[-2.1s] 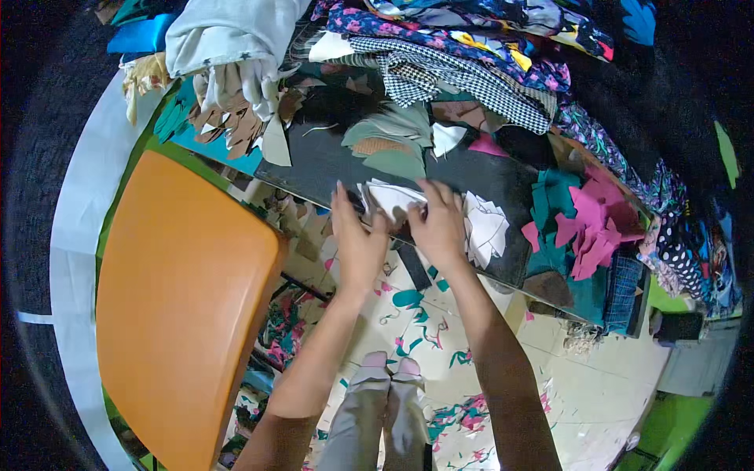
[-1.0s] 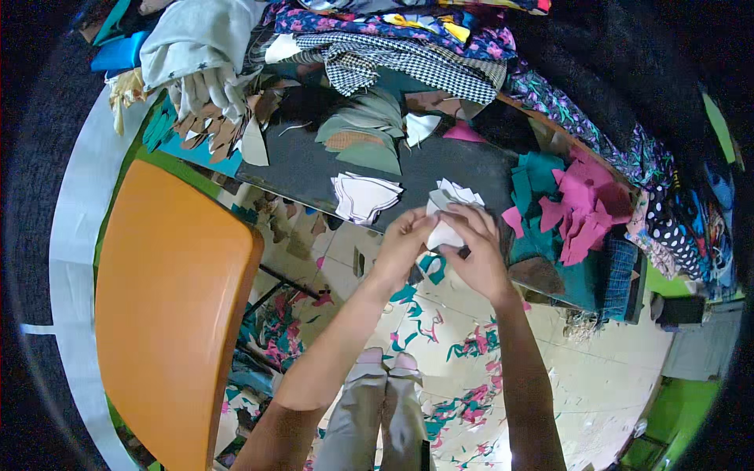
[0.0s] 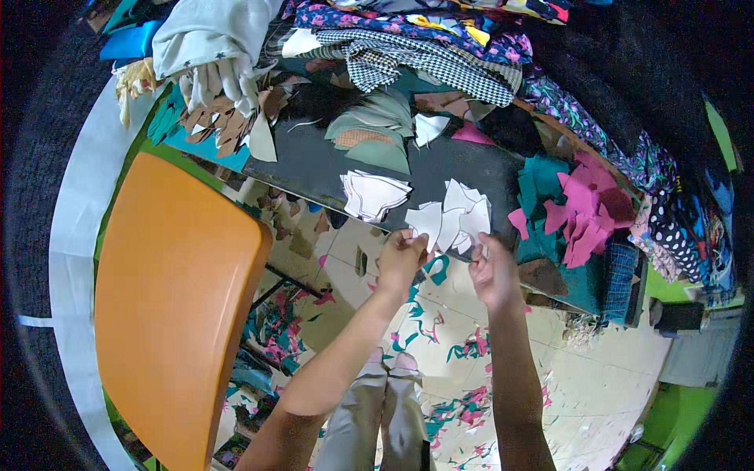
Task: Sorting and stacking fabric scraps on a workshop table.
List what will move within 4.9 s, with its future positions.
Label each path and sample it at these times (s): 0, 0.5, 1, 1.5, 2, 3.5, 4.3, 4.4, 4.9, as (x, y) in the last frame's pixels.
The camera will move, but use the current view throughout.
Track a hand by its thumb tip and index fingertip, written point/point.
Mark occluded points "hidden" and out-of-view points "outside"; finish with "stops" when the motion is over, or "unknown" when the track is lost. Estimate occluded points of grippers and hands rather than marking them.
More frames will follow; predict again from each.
bunch of white fabric pieces: (425, 224) (439, 234) (448, 227) (452, 234) (451, 234) (465, 250) (391, 199) (381, 191) hidden
left hand: (423, 234)/(419, 235) (428, 254)/(437, 259) (429, 252)/(435, 258) (440, 262)/(442, 265) (442, 260)/(443, 265) (456, 283)/(457, 284) (387, 214)/(375, 201) (371, 209)/(359, 196) (415, 216)/(418, 200)
right hand: (484, 234)/(484, 235) (451, 249)/(458, 250) (501, 228)/(500, 223) (481, 228)/(482, 231) (465, 228)/(470, 220) (469, 267)/(475, 257) (410, 208)/(406, 184) (401, 197)/(398, 175) (460, 206)/(470, 187)

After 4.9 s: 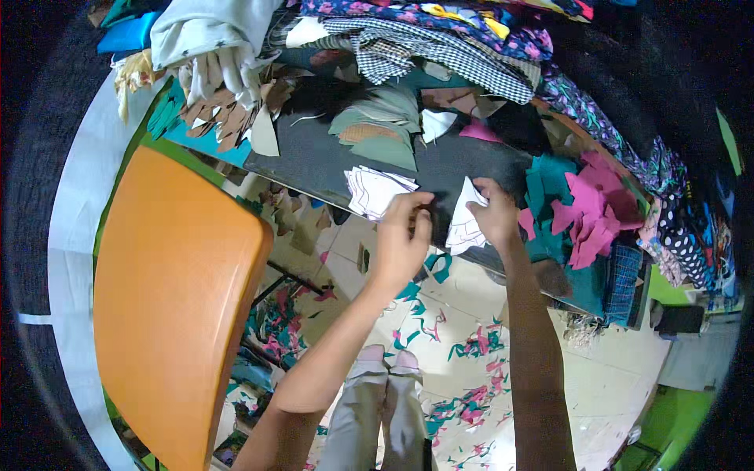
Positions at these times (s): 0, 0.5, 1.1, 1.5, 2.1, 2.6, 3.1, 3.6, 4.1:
bunch of white fabric pieces: (467, 219) (488, 214) (481, 234) (476, 234) (472, 231) (464, 232) (456, 233) (450, 241) (387, 201)
left hand: (423, 214)/(426, 198) (466, 224)/(463, 220) (448, 227)/(446, 238) (439, 229)/(435, 239) (435, 227)/(440, 232) (428, 225)/(439, 231) (430, 228)/(437, 228) (419, 228)/(432, 233) (372, 197)/(379, 201)
right hand: (468, 204)/(478, 185) (489, 212)/(483, 207) (485, 235)/(481, 223) (484, 235)/(483, 218) (485, 228)/(501, 205) (468, 232)/(484, 213) (475, 235)/(479, 217) (451, 242)/(459, 221) (412, 183)/(414, 171)

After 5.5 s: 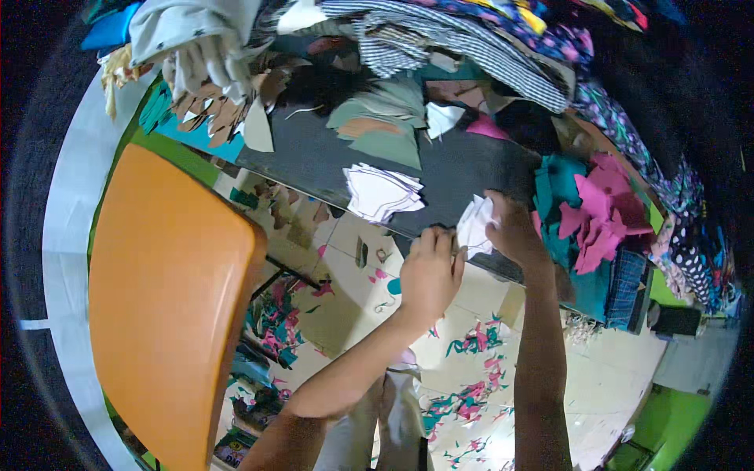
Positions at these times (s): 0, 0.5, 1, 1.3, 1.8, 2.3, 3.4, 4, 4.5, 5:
bunch of white fabric pieces: (476, 225) (478, 238) (479, 193) (399, 188) hidden hidden hidden hidden hidden hidden
left hand: (462, 252)/(451, 235) (465, 251)/(463, 229) (430, 229)/(422, 202) (367, 209)/(355, 187) (349, 207)/(335, 182) (348, 189)/(348, 177) (360, 205)/(380, 157) (359, 196)/(363, 158) (358, 158)/(336, 153) (357, 171)/(340, 168)
right hand: (492, 227)/(488, 195) (491, 233)/(478, 217) (489, 204)/(492, 189) (411, 188)/(414, 175) (419, 183)/(419, 158) (427, 178)/(425, 157) (409, 223)/(397, 155) (407, 210)/(402, 170) (396, 203)/(407, 159) (406, 227)/(404, 170)

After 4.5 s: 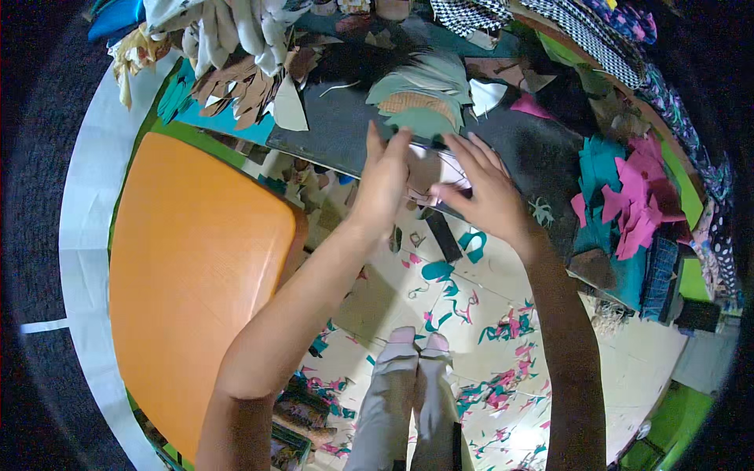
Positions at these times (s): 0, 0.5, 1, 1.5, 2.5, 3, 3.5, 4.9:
white and tan fabric piece: (485, 95) (485, 95) (485, 95) (485, 95) (503, 161) (503, 176) (470, 173) (412, 156)
left hand: (405, 132)/(377, 130) (404, 147)/(381, 146) (421, 172)/(386, 155) (410, 150)/(381, 137) (488, 166)/(487, 170) (490, 195)/(483, 170) (452, 197)/(459, 170) (398, 167)/(385, 144)
right hand: (445, 182)/(455, 135) (452, 208)/(450, 147) (447, 194)/(445, 148) (472, 166)/(465, 127) (533, 172)/(535, 169) (506, 193)/(506, 183) (481, 200)/(471, 172) (433, 162)/(433, 146)

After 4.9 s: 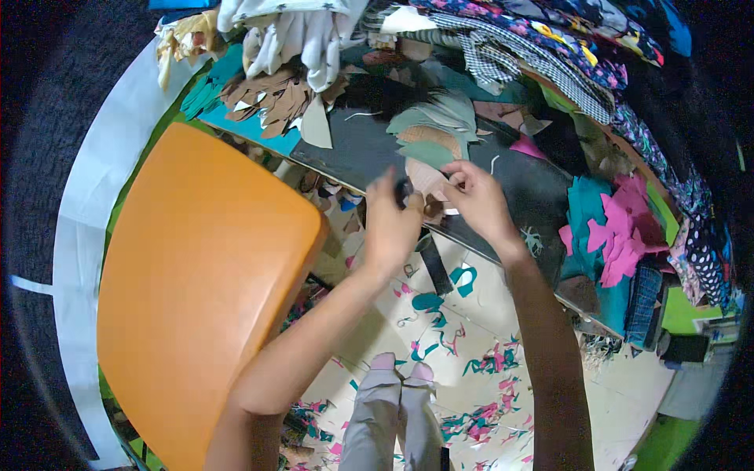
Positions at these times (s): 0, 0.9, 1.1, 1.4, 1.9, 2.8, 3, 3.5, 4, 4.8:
stack of white fabric cutouts: (436, 210) (436, 210) (436, 210) (436, 210) (436, 210) (433, 195) (427, 192) (433, 174) stops
small white fabric piece: hidden hidden hidden hidden (495, 194) (434, 188) (426, 185) (434, 165) stops
left hand: (415, 186)/(404, 166) (530, 183)/(524, 164) (528, 175)/(522, 155) (526, 167)/(519, 148) (438, 195)/(438, 175) (448, 248)/(414, 208) (447, 245)/(416, 203) (439, 249)/(416, 201) (462, 339)/(463, 305) (533, 309)/(553, 285)
right hand: (443, 187)/(444, 174) (533, 146)/(537, 137) (523, 134)/(538, 124) (540, 130)/(545, 122) (514, 190)/(517, 168) (442, 204)/(448, 177) (437, 198)/(443, 169) (449, 203)/(456, 181) (477, 322)/(480, 305) (559, 316)/(574, 300)

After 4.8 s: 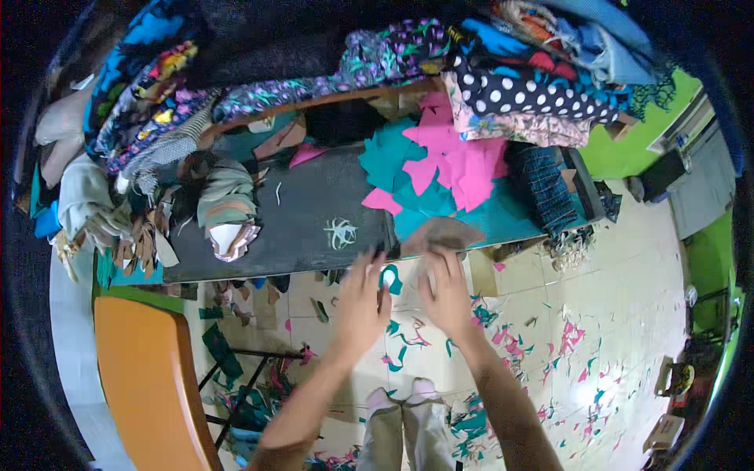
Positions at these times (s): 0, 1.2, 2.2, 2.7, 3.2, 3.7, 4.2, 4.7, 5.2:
bunch of teal fabric pieces: (396, 162) (396, 162) (396, 162) (410, 164) (437, 122) (438, 143) (394, 181) (363, 199) (362, 202)
bunch of pink fabric pieces: (457, 155) (452, 130) (454, 123) (450, 143) stops
left hand: (385, 288)/(382, 256) (398, 197)/(391, 169) (397, 205)/(389, 181) (403, 204)/(395, 183) (404, 209)/(396, 182) (339, 253)/(327, 227) (296, 300)/(283, 275) (321, 301)/(307, 278) (328, 305)/(316, 279)
right hand: (425, 275)/(427, 251) (436, 180)/(431, 163) (456, 150)/(454, 133) (433, 158)/(421, 126) (504, 128)/(490, 122) (472, 153)/(463, 145) (433, 192)/(417, 186) (409, 230)/(422, 207) (413, 219)/(415, 220)

